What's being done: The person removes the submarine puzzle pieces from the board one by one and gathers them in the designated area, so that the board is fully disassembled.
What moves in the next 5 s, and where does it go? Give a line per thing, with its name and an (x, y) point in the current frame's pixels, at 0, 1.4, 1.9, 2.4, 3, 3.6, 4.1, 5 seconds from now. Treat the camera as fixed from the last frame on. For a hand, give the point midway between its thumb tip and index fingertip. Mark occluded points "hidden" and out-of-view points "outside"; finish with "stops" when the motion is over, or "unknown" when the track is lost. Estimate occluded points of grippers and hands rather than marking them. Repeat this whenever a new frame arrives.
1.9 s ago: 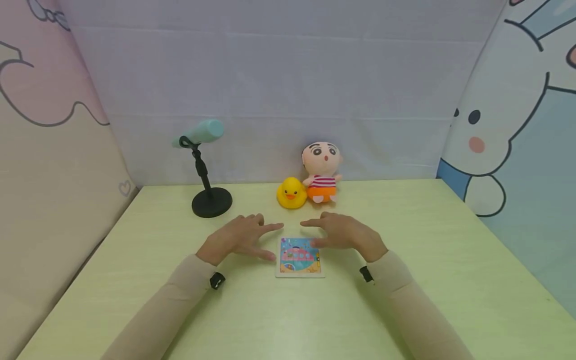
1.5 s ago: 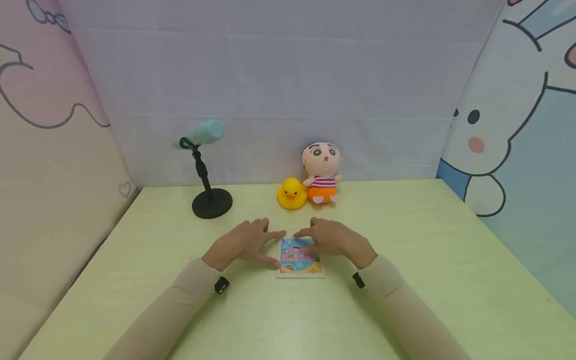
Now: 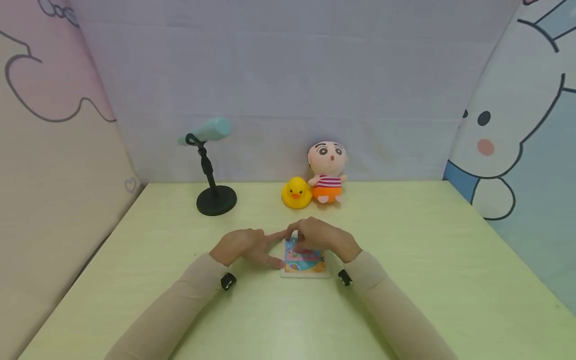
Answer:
blue and purple corner puzzle piece: (291, 243) (294, 240) (316, 236) (333, 236) (338, 238) stops
right hand: (288, 247) (294, 234) (314, 229) (329, 230) (336, 232) (334, 232) (331, 233) (322, 234)

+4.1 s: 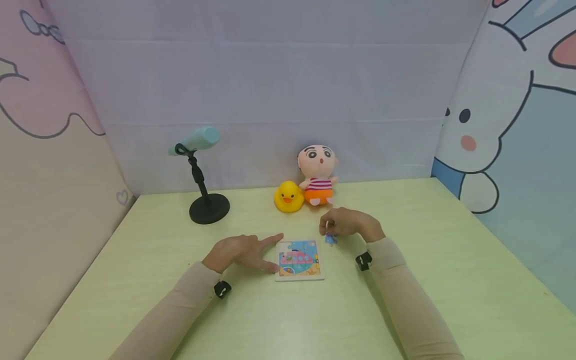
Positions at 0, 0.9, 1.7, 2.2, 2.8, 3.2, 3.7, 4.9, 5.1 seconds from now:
blue edge puzzle piece: (298, 246) (298, 246) (295, 246) (294, 246) (294, 245) (295, 243) (300, 239) (345, 236) (347, 238)
right hand: (324, 234) (315, 235) (293, 249) (291, 250) (292, 244) (293, 242) (299, 240) (345, 233) (347, 233)

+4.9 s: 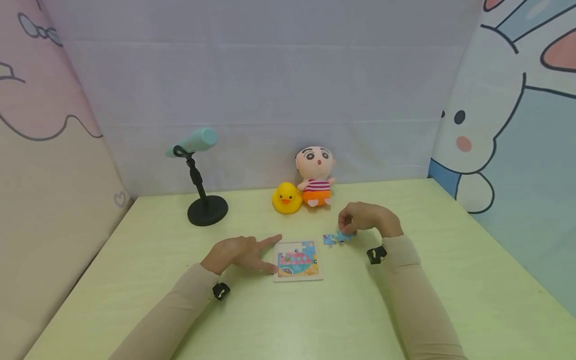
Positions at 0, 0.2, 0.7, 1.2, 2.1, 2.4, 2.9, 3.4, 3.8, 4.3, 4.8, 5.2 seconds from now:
light blue corner puzzle piece: (309, 247) (309, 247) (309, 247) (309, 247) (309, 247) (309, 247) (307, 249) (307, 249) (310, 246) (318, 236) (330, 236) (339, 236)
right hand: (343, 233) (346, 234) (348, 234) (345, 233) (320, 241) (312, 247) (306, 252) (306, 251) (309, 242) (315, 231) (325, 231) (332, 231)

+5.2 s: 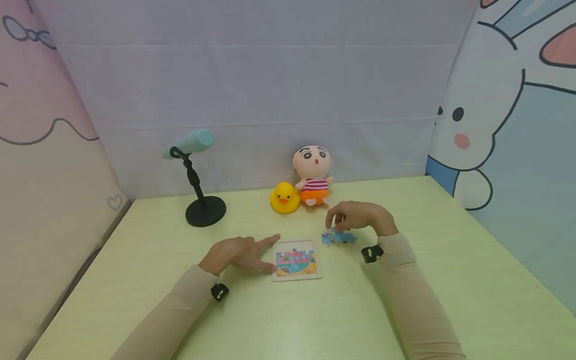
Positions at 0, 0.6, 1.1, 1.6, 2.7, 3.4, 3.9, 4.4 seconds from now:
light blue corner puzzle piece: (337, 235) (349, 237) (365, 238) stops
right hand: (330, 230) (344, 232) (359, 233) (363, 233) (332, 224) (303, 238) (288, 253) (279, 261)

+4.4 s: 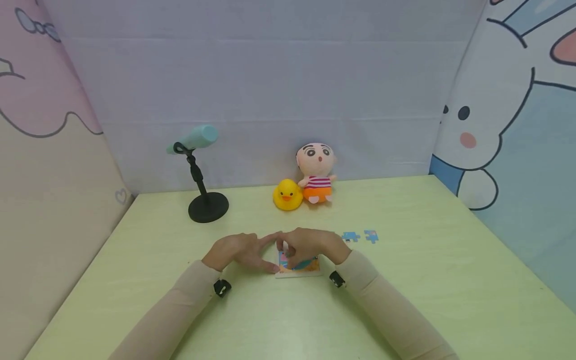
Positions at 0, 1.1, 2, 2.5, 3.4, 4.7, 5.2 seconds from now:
pink and blue edge puzzle piece: (284, 256) (283, 255) (289, 252) (307, 246) (331, 251) (334, 255) (334, 255)
right hand: (281, 259) (281, 259) (288, 249) (306, 241) (330, 244) (327, 246) (306, 249)

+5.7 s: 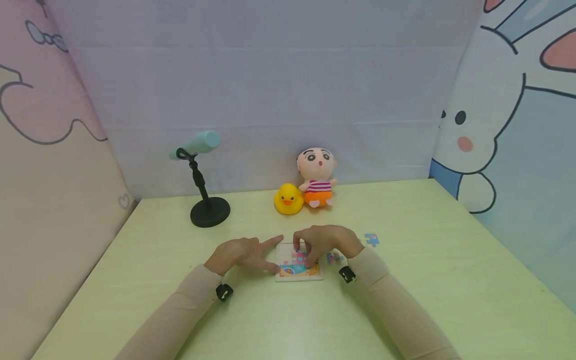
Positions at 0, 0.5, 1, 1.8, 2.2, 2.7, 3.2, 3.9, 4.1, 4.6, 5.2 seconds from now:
pink puzzle piece: (298, 258) (298, 258) (302, 257) (309, 251) (319, 244) (328, 246) (348, 255) (356, 256) (356, 256) (356, 256) hidden
right hand: (300, 258) (300, 257) (302, 251) (310, 243) (316, 240) (329, 241) (347, 247) (355, 247) (345, 243) (324, 246) (305, 258)

